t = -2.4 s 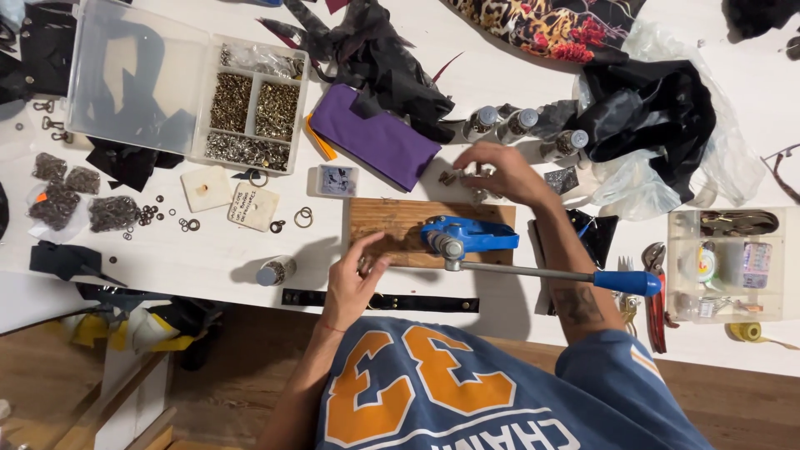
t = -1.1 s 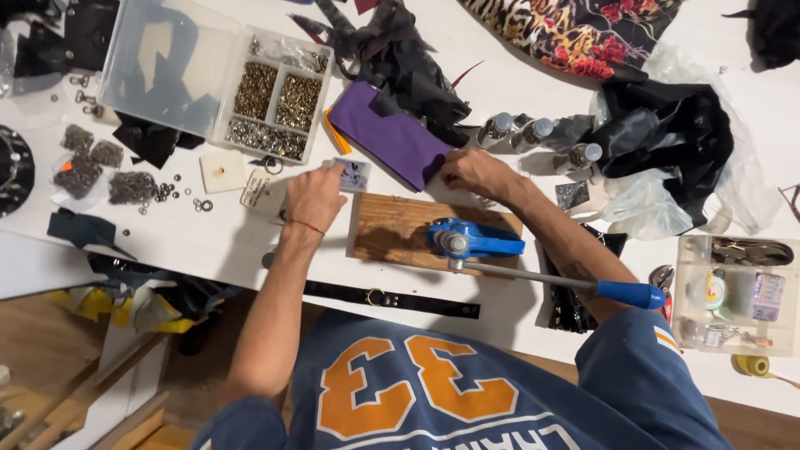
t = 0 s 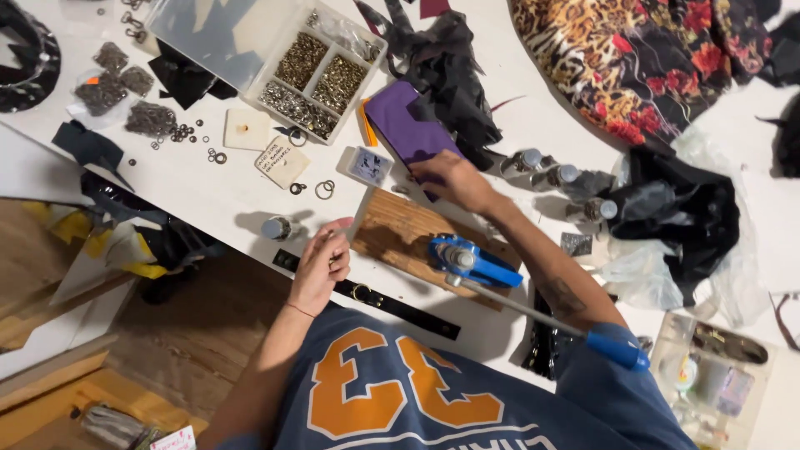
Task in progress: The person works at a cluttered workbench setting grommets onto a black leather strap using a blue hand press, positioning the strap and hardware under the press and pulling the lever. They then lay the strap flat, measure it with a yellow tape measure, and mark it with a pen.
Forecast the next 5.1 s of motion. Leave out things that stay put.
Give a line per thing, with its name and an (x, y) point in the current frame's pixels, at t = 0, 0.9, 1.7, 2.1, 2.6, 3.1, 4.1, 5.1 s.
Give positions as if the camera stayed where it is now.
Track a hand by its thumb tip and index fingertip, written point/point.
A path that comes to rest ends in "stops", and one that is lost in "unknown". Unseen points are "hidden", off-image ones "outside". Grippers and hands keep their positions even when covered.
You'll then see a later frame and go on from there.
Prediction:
small metal press die: hidden (348, 278) (393, 304) (416, 318) (441, 240) (447, 226) (457, 233) hidden
left hand: (344, 237)/(351, 222) (332, 248)/(370, 261) (389, 310)/(412, 316) (407, 321)/(437, 326) (436, 255)/(447, 244) (446, 243)/(467, 225) (445, 250)/(450, 243) (436, 241)/(454, 232)
right hand: (424, 191)/(412, 166) (361, 317)/(373, 302) (374, 331)/(386, 328) (397, 333)/(414, 336) (451, 334)/(467, 333) (461, 319)/(474, 312) (453, 247)/(464, 243) (452, 238)/(469, 236)

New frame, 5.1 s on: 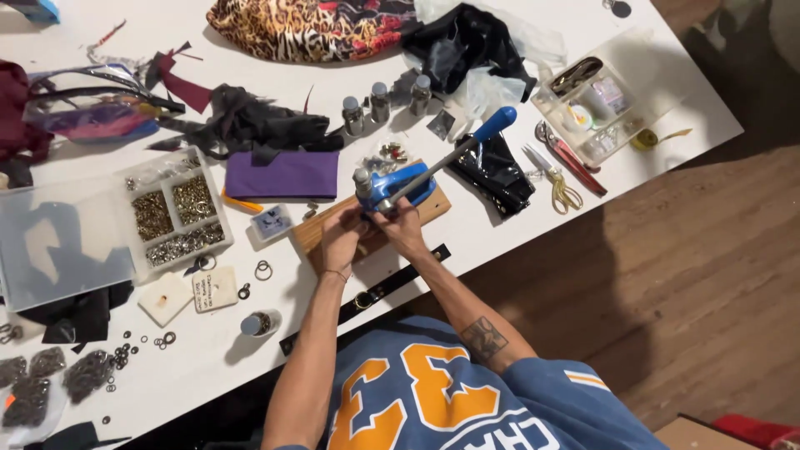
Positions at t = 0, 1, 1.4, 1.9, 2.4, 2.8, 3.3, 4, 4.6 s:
left hand: (365, 224)/(366, 206) (373, 226)/(362, 205) (369, 231)/(334, 197) (376, 234)/(332, 191) (370, 222)/(333, 192) (368, 212)/(340, 186) (367, 214)/(343, 191) (362, 219)/(336, 205) (361, 221)/(335, 197)
right hand: (370, 210)/(377, 198) (370, 211)/(374, 203) (369, 213)/(375, 197) (374, 208)/(379, 200) (394, 201)/(391, 196) (437, 218)/(437, 205) (452, 230)/(454, 216) (429, 198)/(443, 175) (405, 204)/(405, 167)

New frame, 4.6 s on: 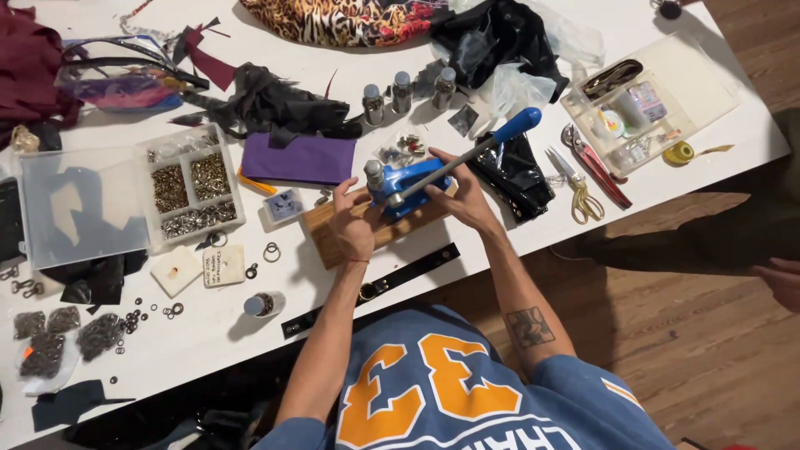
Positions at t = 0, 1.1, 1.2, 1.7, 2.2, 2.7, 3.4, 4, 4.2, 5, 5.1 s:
black leather strap with buckle: (374, 289) (374, 289) (374, 289) (374, 289) (374, 289) (374, 289) (347, 274) (378, 264) (355, 273) (326, 273) (326, 273)
small clear bottle with gray cap: (261, 305) (261, 305) (261, 305) (261, 305) (253, 284) (160, 321) (160, 333) stops
left hand: (384, 204)/(360, 178) (400, 201)/(380, 175) (399, 200)/(379, 176) (313, 272)/(289, 268) (264, 289)/(237, 276) (182, 324)/(141, 319) (298, 305)/(291, 287) (371, 280)/(363, 260) (360, 287)/(355, 270) (325, 314)/(311, 296) (327, 319)/(310, 295)
right hand: (430, 190)/(434, 152) (443, 143)/(437, 167) (446, 145)/(441, 169) (430, 221)/(432, 233) (258, 252)/(256, 241) (258, 250)/(257, 246) (391, 244)/(392, 238) (459, 224)/(459, 220) (462, 223)/(462, 220) (378, 297)/(372, 266) (380, 301)/(375, 267)

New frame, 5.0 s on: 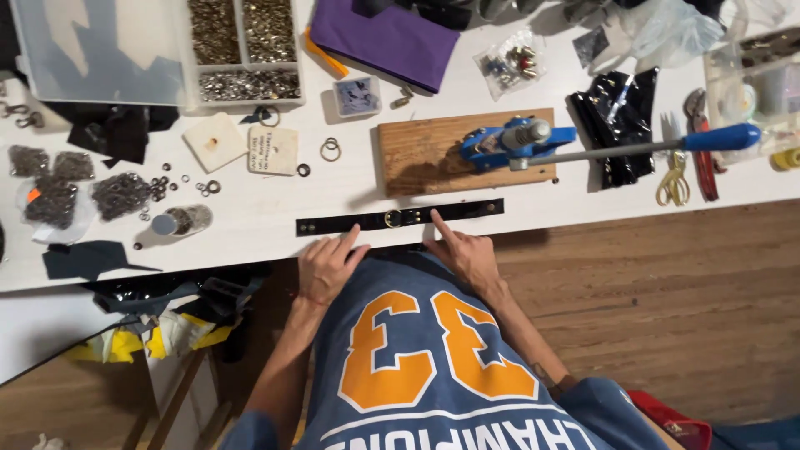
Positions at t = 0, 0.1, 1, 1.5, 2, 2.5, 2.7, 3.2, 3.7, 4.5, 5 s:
yellow tape measure: (786, 160) (786, 160) (786, 160) (786, 160) (786, 160) (786, 160) (786, 160) (786, 160) (770, 157) (419, 197) (404, 195)
left hand: (368, 247)/(359, 225) (370, 253)/(359, 225) (414, 231)/(409, 206) (408, 226)/(404, 207) (393, 228)/(391, 209) (389, 227)/(388, 207) (388, 227)/(388, 207) (424, 236)/(423, 218) (482, 251)/(475, 238) (387, 225)/(379, 210) (415, 237)/(403, 211)
right hand: (429, 244)/(434, 211) (428, 246)/(435, 210) (547, 182)/(553, 166) (548, 180)/(551, 176) (560, 185)/(569, 178) (570, 200)/(619, 191) (575, 206)/(601, 199) (742, 218)/(778, 220) (754, 161)/(772, 160) (416, 212)/(415, 190) (414, 204)/(411, 188)

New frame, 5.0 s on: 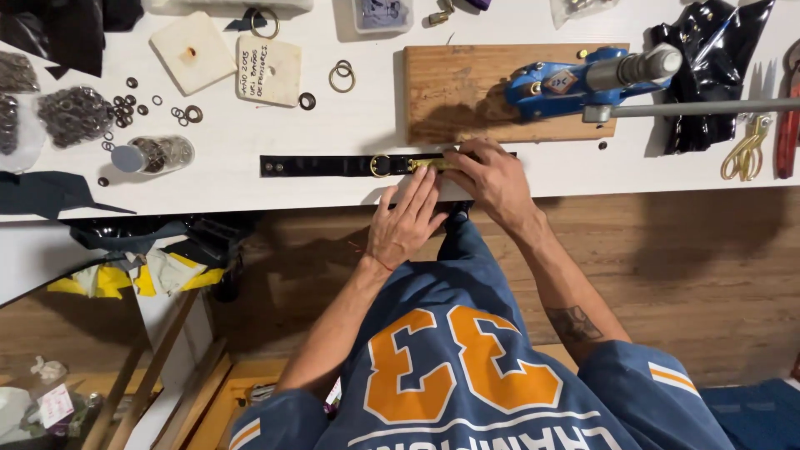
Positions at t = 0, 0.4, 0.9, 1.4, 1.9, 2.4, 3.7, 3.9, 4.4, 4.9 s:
yellow tape measure: (435, 164) (436, 166) (452, 166) (497, 169) (503, 169) (528, 177) stops
small dark grommet: (602, 145) (602, 145) (602, 145) (602, 145) (595, 146) (441, 167) stops
left hand: (443, 214)/(434, 183) (443, 216)/(434, 184) (443, 214)/(435, 172) (442, 214)/(434, 171) (442, 218)/(435, 171) (440, 218)/(435, 181) (432, 192)/(434, 173) (420, 185)/(425, 166) (420, 185)/(426, 169) (425, 179)/(427, 161)
right hand: (449, 177)/(448, 158) (448, 178)/(449, 157) (474, 175)/(471, 157) (571, 156)/(591, 138) (596, 149)/(600, 142) (449, 175)/(449, 161) (441, 174)/(444, 163) stops

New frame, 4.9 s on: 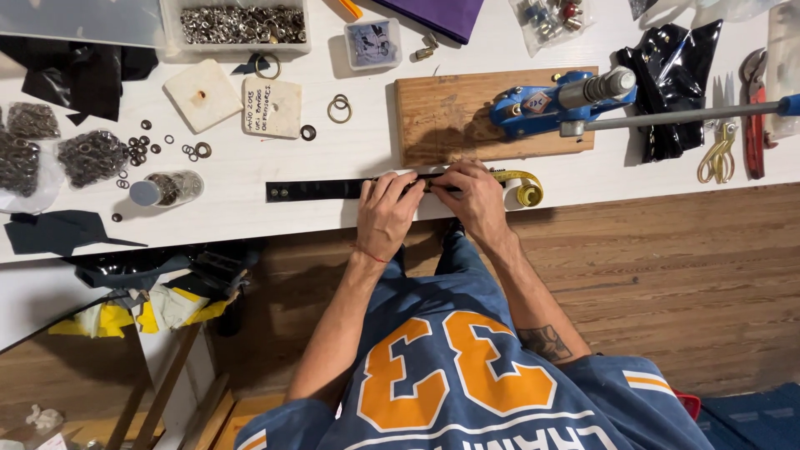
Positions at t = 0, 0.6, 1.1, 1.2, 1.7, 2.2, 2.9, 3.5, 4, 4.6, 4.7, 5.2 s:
yellow tape measure: (522, 188) (524, 190) (524, 187) (524, 189) (524, 190) (524, 190) (509, 191) (504, 198) stops
left hand: (420, 196)/(420, 179) (417, 199)/(422, 183) (420, 213)/(422, 199) (422, 221)/(424, 207) (424, 224)/(424, 212) (422, 217)/(420, 206) (423, 231)/(421, 206) (421, 232)/(414, 203) (420, 232)/(415, 202) (419, 233)/(417, 206) (419, 229)/(418, 206) (424, 225)/(427, 210)
right hand: (435, 190)/(439, 181) (437, 190)/(440, 180) (438, 188)/(440, 178) (438, 189)/(440, 179) (437, 189)/(439, 179) (435, 191)/(438, 179) (445, 220)/(441, 203) (441, 226)/(441, 201) (446, 226)/(449, 199) (563, 206)/(571, 197) (604, 199)/(613, 193) (703, 106)/(708, 102)

